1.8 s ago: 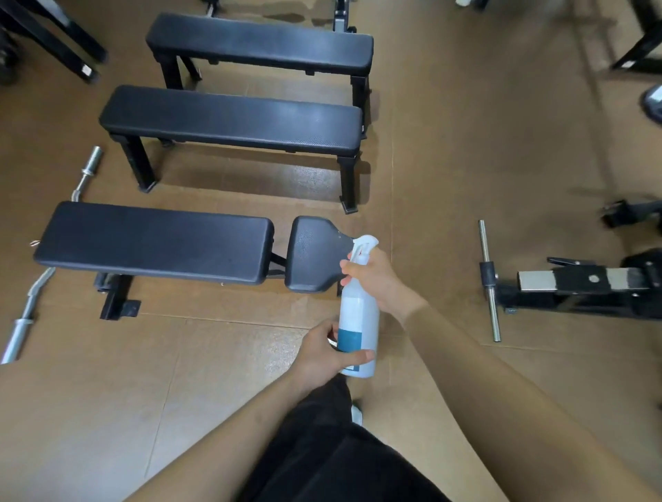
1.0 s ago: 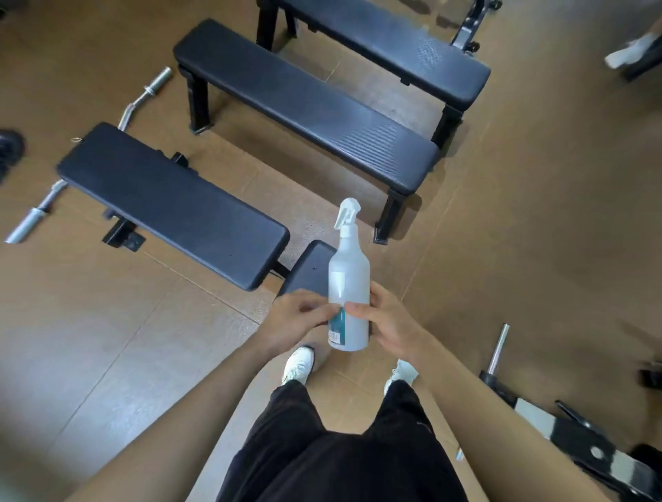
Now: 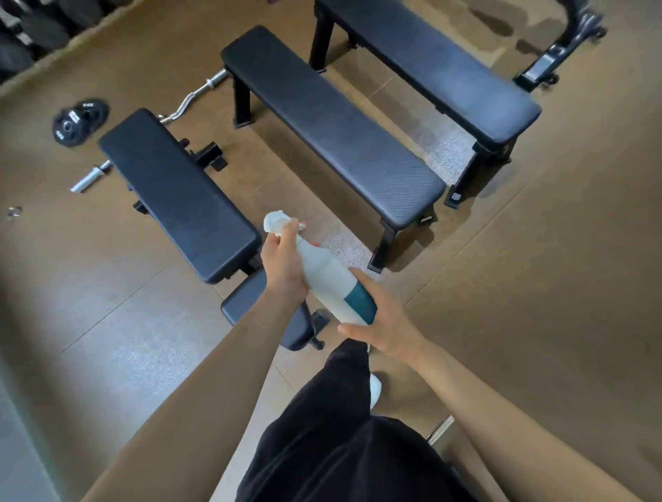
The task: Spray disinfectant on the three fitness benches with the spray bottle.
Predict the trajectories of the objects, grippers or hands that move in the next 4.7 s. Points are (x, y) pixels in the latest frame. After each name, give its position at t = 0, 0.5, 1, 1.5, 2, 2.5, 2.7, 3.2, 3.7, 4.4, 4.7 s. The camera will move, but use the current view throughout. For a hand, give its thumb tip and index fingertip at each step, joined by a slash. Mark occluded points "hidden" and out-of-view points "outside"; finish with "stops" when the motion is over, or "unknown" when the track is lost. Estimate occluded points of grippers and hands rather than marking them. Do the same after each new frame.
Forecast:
white spray bottle with teal label: (326, 275) (358, 176) (382, 149) (384, 107) (310, 46) outside outside outside (283, 23) (413, 95) (446, 128)
left hand: (300, 223)/(305, 230) (338, 142)/(330, 148) (367, 122)/(355, 124) (364, 85)/(351, 84) (295, 21)/(288, 24) outside outside outside outside/(264, 29) (387, 76)/(380, 89) (418, 108)/(412, 120)
right hand: (339, 326)/(345, 273) (375, 213)/(378, 168) (403, 175)/(396, 145) (409, 127)/(398, 101) (324, 63)/(325, 51) (246, 5)/outside outside outside (297, 28)/(293, 18) (446, 101)/(426, 93) (480, 138)/(459, 124)

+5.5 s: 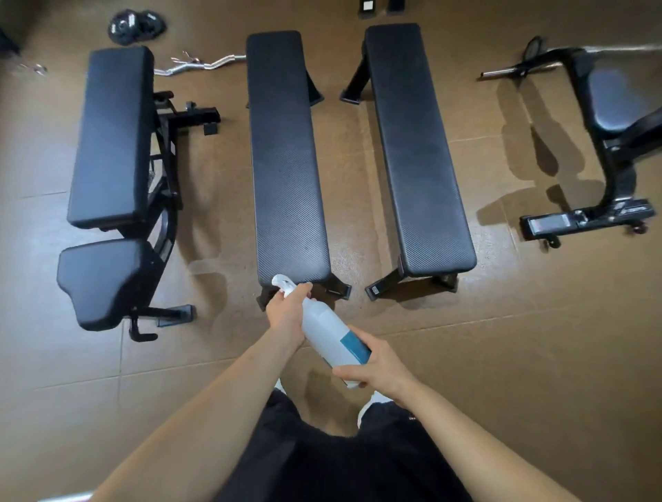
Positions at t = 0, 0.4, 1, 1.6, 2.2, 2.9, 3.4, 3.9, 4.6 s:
white spray bottle with teal label: (323, 327) (449, 312) (501, 223) (523, 145) (579, 71) (472, 49) (445, 20) outside outside
left hand: (310, 284)/(300, 290) (439, 266)/(425, 273) (483, 194)/(471, 200) (499, 128)/(483, 138) (547, 54)/(534, 66) (446, 45)/(439, 57) (424, 19)/(418, 29) outside outside
right hand: (331, 370)/(343, 328) (468, 360)/(469, 317) (532, 253)/(520, 226) (563, 159)/(548, 135) (624, 76)/(602, 64) (502, 41)/(487, 37) (470, 12)/(458, 12) outside outside

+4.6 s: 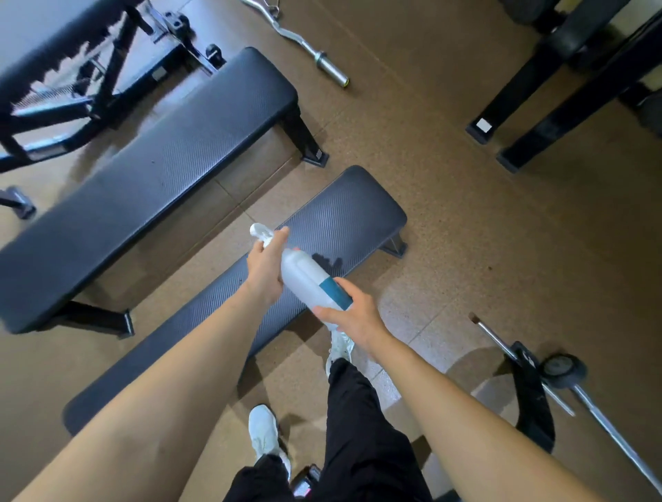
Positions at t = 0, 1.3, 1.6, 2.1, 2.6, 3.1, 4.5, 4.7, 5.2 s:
white spray bottle with teal label: (305, 278) (323, 263) (314, 268) (236, 337) (91, 493) outside outside outside outside
left hand: (290, 229)/(285, 237) (323, 293)/(308, 272) (315, 302)/(299, 282) (237, 385)/(224, 358) outside outside outside outside outside
right hand: (314, 308)/(327, 283) (322, 227)/(331, 225) (311, 232)/(320, 231) (234, 299)/(239, 294) (98, 433)/(104, 429) outside/(11, 474) outside outside outside

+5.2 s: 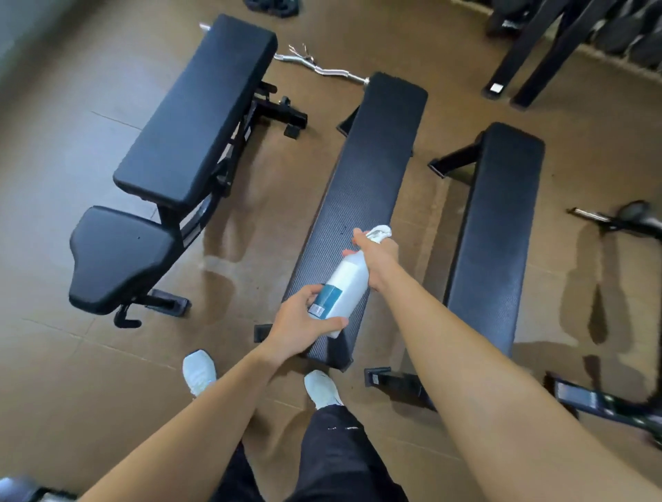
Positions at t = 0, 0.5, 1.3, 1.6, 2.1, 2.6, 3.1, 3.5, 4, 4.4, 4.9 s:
white spray bottle with teal label: (348, 282) (307, 247) (226, 141) (141, 123) (32, 132) outside outside outside outside outside outside
left hand: (344, 322)/(325, 290) (271, 275)/(273, 242) (198, 161)/(192, 134) (104, 145)/(97, 121) outside outside outside outside outside outside outside
right hand: (354, 233)/(363, 239) (328, 202)/(330, 209) (241, 84)/(248, 92) (128, 57)/(147, 69) (19, 63)/(43, 78) outside/(13, 71) (1, 117)/(23, 132) outside outside outside outside

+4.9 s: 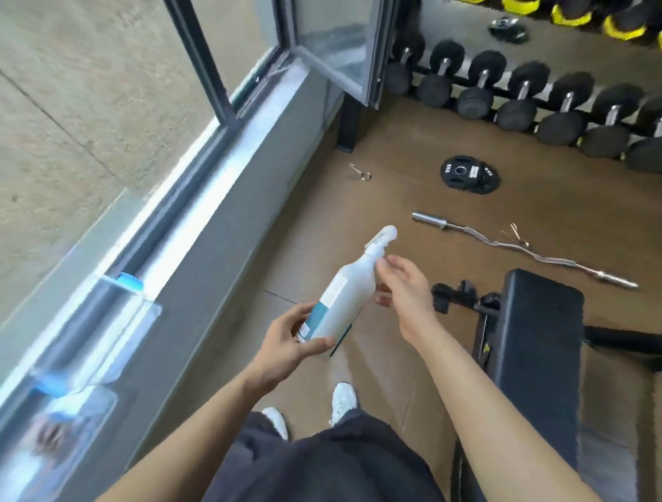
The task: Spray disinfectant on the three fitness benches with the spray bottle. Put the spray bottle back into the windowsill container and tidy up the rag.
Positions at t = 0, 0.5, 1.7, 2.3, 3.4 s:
white spray bottle with teal label: (348, 293) (180, 254) (56, 291) (80, 308) (75, 311)
crumpled pinkish-brown rag: (50, 435) (50, 435) (50, 435) (50, 435) (7, 434)
left hand: (334, 342)/(326, 312) (173, 302)/(146, 271) (58, 331)/(43, 331) (70, 373)/(57, 370) outside
right hand: (380, 262)/(381, 262) (167, 188)/(175, 193) (23, 286)/(19, 288) (61, 300)/(51, 304) (123, 355)/(115, 335)

